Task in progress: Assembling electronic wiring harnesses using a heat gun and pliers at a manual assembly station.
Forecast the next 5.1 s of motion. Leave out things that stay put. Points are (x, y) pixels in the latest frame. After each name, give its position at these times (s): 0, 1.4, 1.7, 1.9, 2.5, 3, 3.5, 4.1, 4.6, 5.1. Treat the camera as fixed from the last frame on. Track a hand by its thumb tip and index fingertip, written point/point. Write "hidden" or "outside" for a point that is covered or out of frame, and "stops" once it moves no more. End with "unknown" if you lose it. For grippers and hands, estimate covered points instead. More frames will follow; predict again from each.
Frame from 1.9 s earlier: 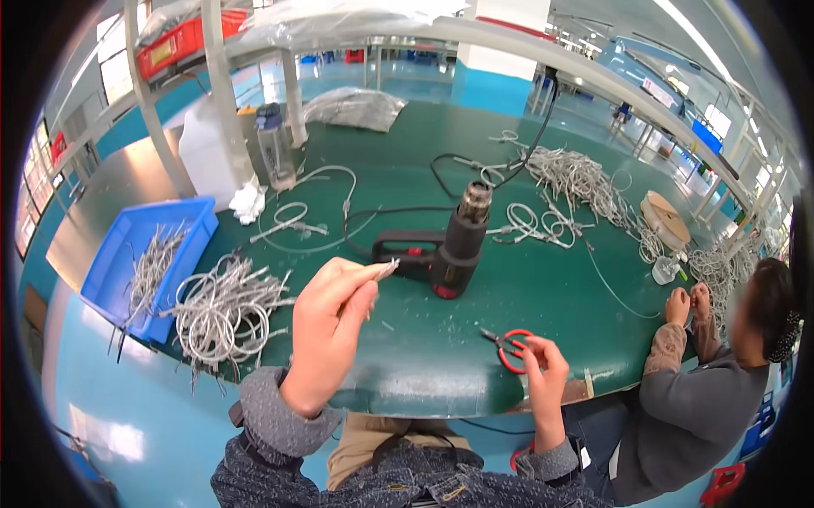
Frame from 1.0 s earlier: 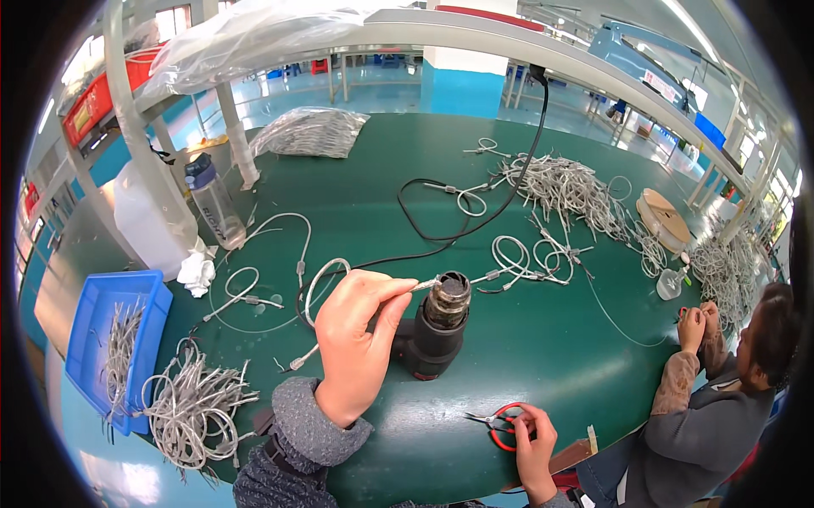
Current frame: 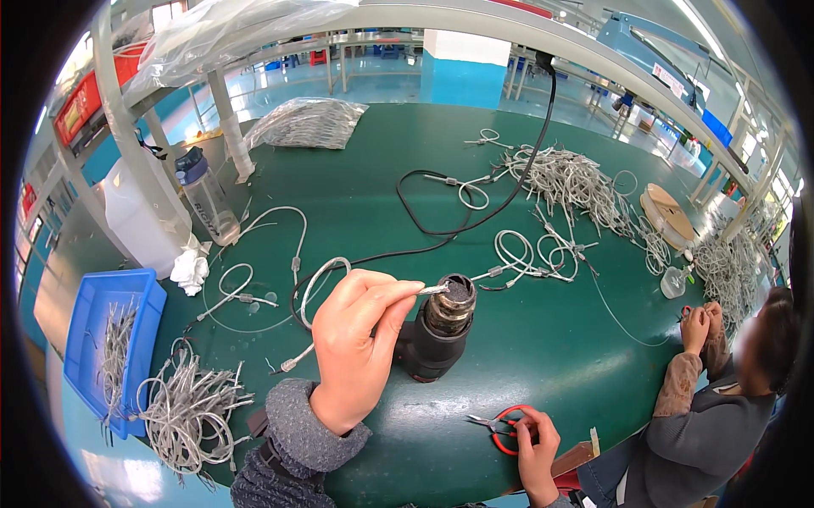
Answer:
silver braided cable harness: (430, 291) hidden hidden (422, 289) (387, 323) (427, 394) stops
red-handled pliers: (500, 425) (499, 427) (498, 426) (498, 426) (498, 430) (471, 433) stops

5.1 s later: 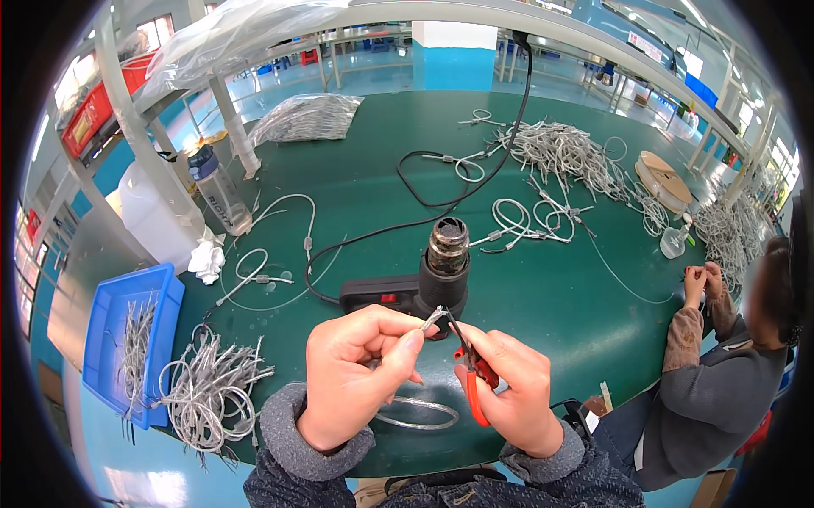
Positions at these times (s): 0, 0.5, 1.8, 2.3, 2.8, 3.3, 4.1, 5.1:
silver braided cable harness: (430, 320) (430, 320) (441, 368) (418, 362) (424, 369) (422, 370) (423, 369) (420, 246)
red-handled pliers: (472, 362) (471, 362) (493, 384) (464, 378) (463, 378) (461, 379) (461, 380) (478, 378)
left hand: (417, 337)/(428, 329) (415, 335)/(427, 327) (429, 379)/(429, 368) (407, 371)/(415, 360) (412, 378)/(421, 368) (412, 377)/(421, 368) (417, 379)/(423, 364) (405, 259)/(405, 249)
right hand: (460, 371)/(455, 323) (459, 370)/(453, 321) (490, 385)/(484, 350) (466, 378)/(460, 358) (468, 378)/(458, 358) (465, 381)/(453, 359) (458, 385)/(450, 360) (465, 380)/(471, 358)

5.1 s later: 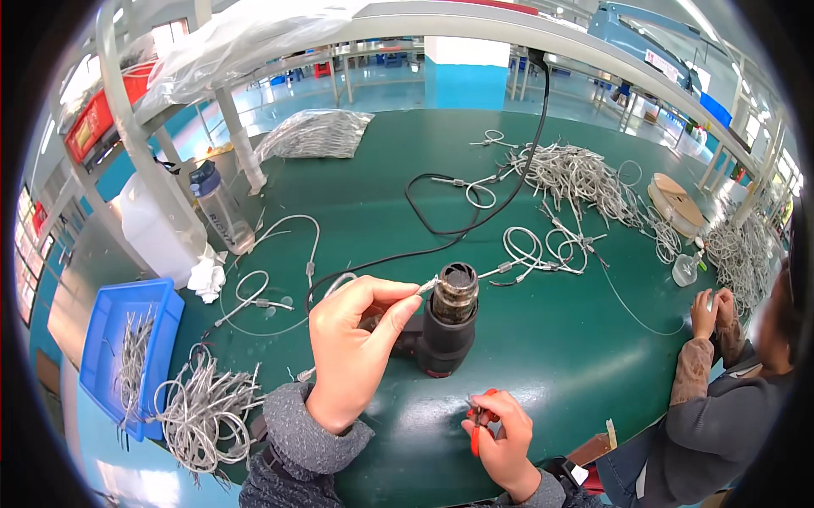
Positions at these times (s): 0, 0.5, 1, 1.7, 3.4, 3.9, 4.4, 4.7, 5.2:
silver braided cable harness: (425, 287) (436, 280) (437, 284) (434, 286) (429, 279) (377, 399) (386, 495) (386, 505) (388, 505)
red-handled pliers: (480, 419) (476, 417) (474, 417) (476, 418) (474, 417) (485, 428) (450, 495) (439, 504) (435, 506)
left hand: (409, 301)/(410, 289) (417, 290)/(417, 280) (415, 292)/(418, 282) (414, 293)/(417, 278) (410, 290)/(408, 277) (350, 416)/(364, 416) (371, 505)/(395, 502) outside outside
right hand: (467, 419)/(474, 400) (459, 423)/(468, 404) (459, 424)/(468, 405) (465, 428)/(466, 403) (460, 424)/(466, 402) (468, 432)/(473, 407) (452, 483)/(438, 471) (443, 492)/(424, 482) (445, 493)/(422, 483)

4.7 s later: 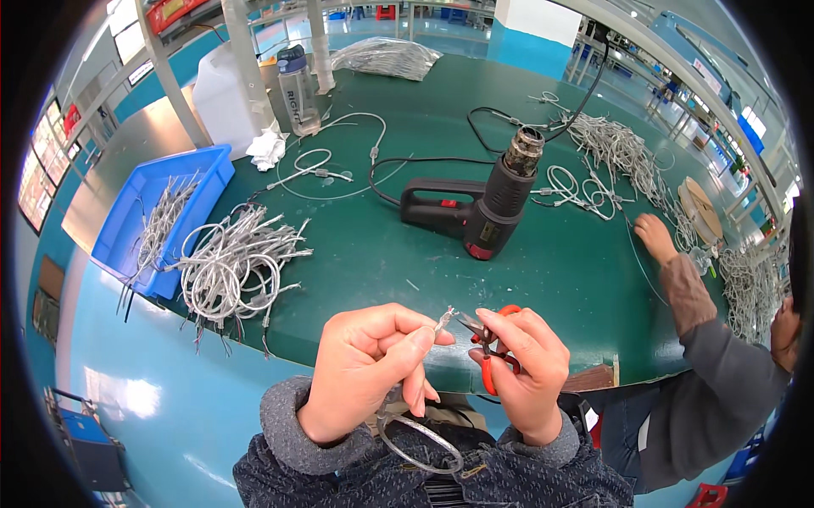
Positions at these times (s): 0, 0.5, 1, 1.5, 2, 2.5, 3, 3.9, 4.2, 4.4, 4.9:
silver braided cable harness: (441, 323) (442, 325) (433, 326) (437, 337) (440, 338) (438, 341) (436, 351) (446, 364) stops
red-handled pliers: (488, 339) (484, 341) (504, 352) (486, 352) (485, 353) (490, 359) (510, 328) stops
left hand: (424, 332)/(445, 339) (426, 337)/(445, 339) (415, 341)/(421, 336) (415, 350)/(417, 339) (420, 352)/(423, 339) (422, 352)/(426, 341) (426, 362)/(423, 351) (431, 371)/(432, 364) stops
right hand: (481, 348)/(477, 311) (483, 350)/(475, 312) (494, 363)/(494, 326) (479, 366)/(483, 325) (481, 367)/(480, 324) (486, 369)/(480, 332) (524, 341)/(519, 323) (460, 359)/(468, 353) stops

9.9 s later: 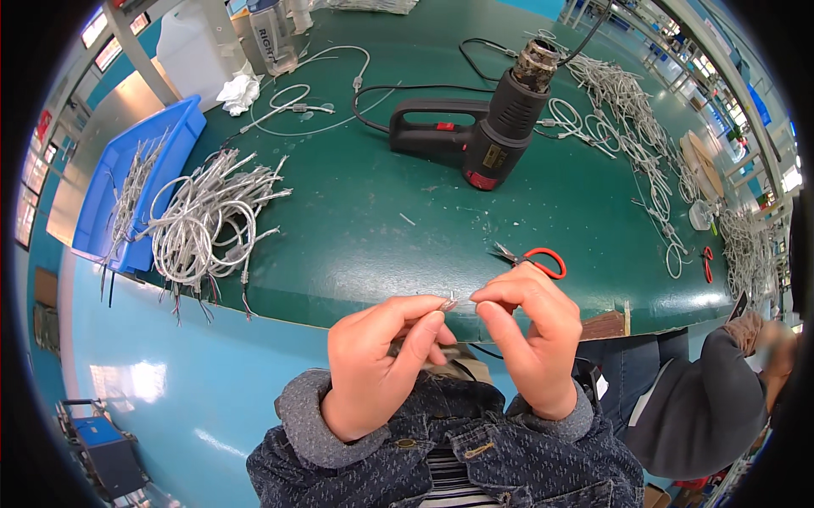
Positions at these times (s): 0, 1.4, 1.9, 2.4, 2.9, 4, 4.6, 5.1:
silver braided cable harness: (446, 305) (458, 316) (456, 319) (447, 325) stops
left hand: (434, 316)/(443, 306) (447, 325)/(450, 309) (443, 320)/(444, 306) (434, 322)/(438, 313) (435, 332)/(440, 324) (432, 332)/(436, 324) (431, 332)/(435, 321) (429, 329)/(429, 320)
right hand: (481, 310)/(479, 298) (455, 323)/(447, 324) (452, 330)/(449, 326) (449, 335)/(446, 329) (450, 342)/(445, 339) (451, 339)/(449, 336) (452, 342)/(453, 330) (452, 336)/(447, 338)

